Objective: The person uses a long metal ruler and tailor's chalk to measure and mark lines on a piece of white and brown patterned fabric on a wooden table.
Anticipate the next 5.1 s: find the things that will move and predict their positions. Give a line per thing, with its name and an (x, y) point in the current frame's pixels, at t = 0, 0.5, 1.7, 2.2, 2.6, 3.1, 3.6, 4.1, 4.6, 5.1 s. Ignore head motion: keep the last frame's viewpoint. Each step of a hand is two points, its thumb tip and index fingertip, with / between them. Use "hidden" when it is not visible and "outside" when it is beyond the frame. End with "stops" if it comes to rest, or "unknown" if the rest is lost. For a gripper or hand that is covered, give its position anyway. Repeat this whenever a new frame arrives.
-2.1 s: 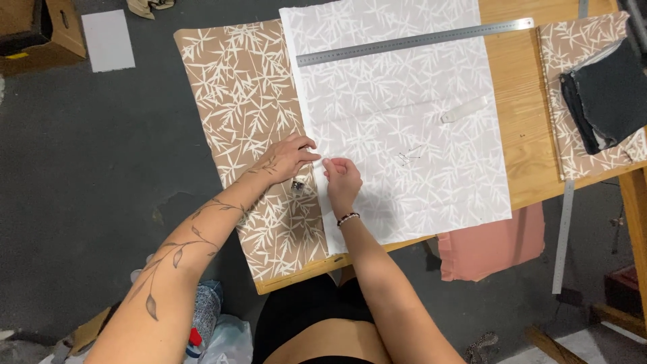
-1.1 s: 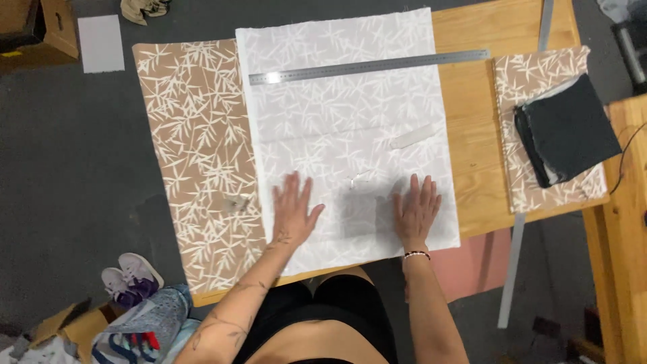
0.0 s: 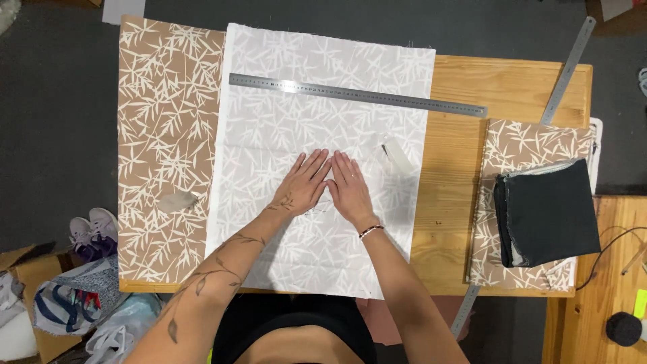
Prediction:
translucent white thread snips: (397, 157) (418, 146) (435, 134) stops
left hand: (328, 184)/(334, 161) (284, 167)/(289, 141) (261, 144)/(252, 116) (236, 159)/(244, 121) (233, 159)/(244, 121) (230, 158)/(243, 122) (229, 156)/(241, 121) stops
right hand: (327, 180)/(329, 158) (366, 171)/(378, 144) (385, 162)/(409, 139) (387, 161)/(410, 140) (341, 185)/(345, 177) (270, 196)/(278, 197) (248, 180)/(255, 163) (265, 172)/(268, 168) (286, 181)/(287, 185) (236, 138)/(242, 136)

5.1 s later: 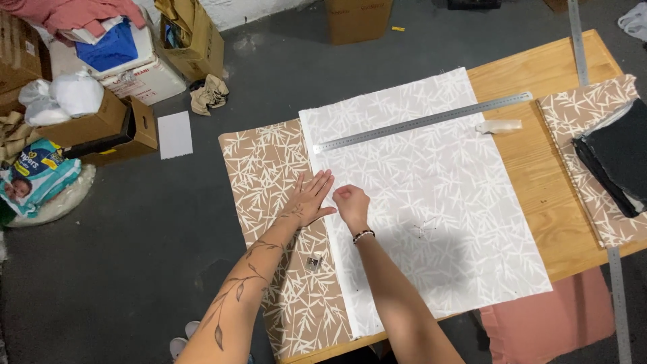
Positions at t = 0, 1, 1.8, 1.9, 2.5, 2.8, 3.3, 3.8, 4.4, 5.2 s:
left hand: (337, 210)/(334, 178) (336, 213)/(329, 180) (337, 220)/(332, 182) (336, 223)/(334, 185) (341, 193)/(328, 183) (384, 204)/(380, 193) (395, 170)/(381, 151) (371, 155)/(355, 139) (365, 149)/(344, 135) (315, 165)/(316, 157)
right hand: (334, 194)/(336, 192) (334, 192)/(336, 192) (337, 196)/(343, 198) (351, 228)/(352, 218) (371, 269)/(367, 254) (412, 204)/(408, 191) (408, 170)/(405, 147) (433, 146)/(435, 123) (429, 189)/(422, 179) (366, 168)/(366, 166)

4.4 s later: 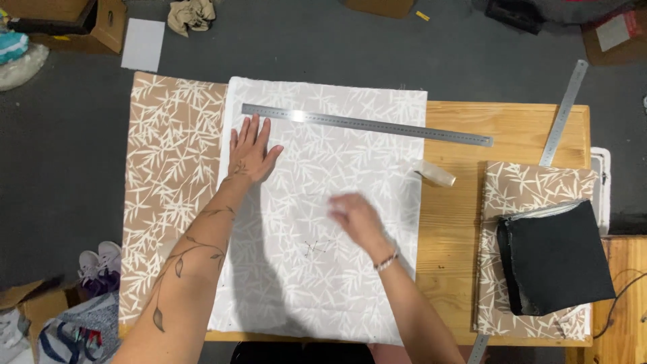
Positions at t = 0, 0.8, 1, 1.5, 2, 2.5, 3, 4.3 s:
left hand: (282, 146)/(269, 121) (228, 143)/(235, 134) (226, 138)/(233, 126) (231, 140)/(235, 120) (228, 140)/(234, 124) (226, 143)/(231, 123) (200, 149)/(205, 128) (260, 272)/(247, 243)
right hand: (334, 211)/(334, 197) (275, 166)/(277, 164) (247, 147)/(250, 148) (244, 140)/(245, 139) (242, 135)/(246, 135) (237, 132)/(248, 135) (332, 231)/(337, 229) (352, 254)/(365, 230)

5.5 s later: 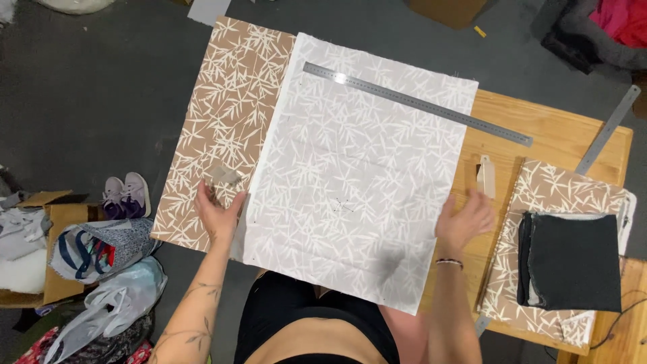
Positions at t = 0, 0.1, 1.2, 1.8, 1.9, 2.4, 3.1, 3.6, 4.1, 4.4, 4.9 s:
small clear plastic pin box: (222, 175) (221, 175) (419, 258) (469, 265) stops
bunch of sewing pins: (342, 206) (342, 206) (342, 206) (342, 206) (342, 206) (342, 206) (339, 203) (337, 206) (335, 209) (348, 217) (492, 274)
left hand: (244, 195)/(204, 180) (245, 186)/(206, 166) (280, 253)/(282, 227) (270, 257)/(269, 226) (273, 254)/(270, 227) (293, 252)/(298, 235) (277, 252)/(282, 239) (276, 251)/(281, 238) (278, 248)/(282, 237) (291, 252)/(297, 241) (342, 272)/(348, 262)
right hand: (450, 195)/(469, 186) (429, 208)/(442, 198) (405, 254)/(429, 250) (443, 263)/(484, 286) (418, 256)/(444, 271) (347, 212)/(350, 211) (335, 206)/(341, 199) (328, 216)/(335, 203) (332, 212)/(336, 212) (346, 218)/(347, 221) (487, 282)/(482, 281)

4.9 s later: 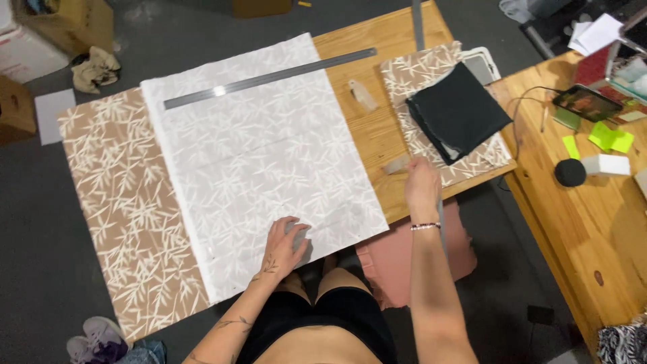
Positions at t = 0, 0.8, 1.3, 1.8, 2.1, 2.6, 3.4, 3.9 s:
left hand: (307, 239)/(307, 229) (400, 176)/(399, 160) (395, 179)/(396, 161) (363, 204)/(357, 182) (326, 208)/(295, 182) (313, 201)/(271, 176) unknown
right hand: (414, 167)/(412, 169) (406, 160)/(396, 158) (401, 166)/(396, 161) (408, 166)/(409, 165) (365, 184)/(367, 183) (384, 182)/(385, 183) (525, 126)/(533, 120) (528, 148)/(523, 146)

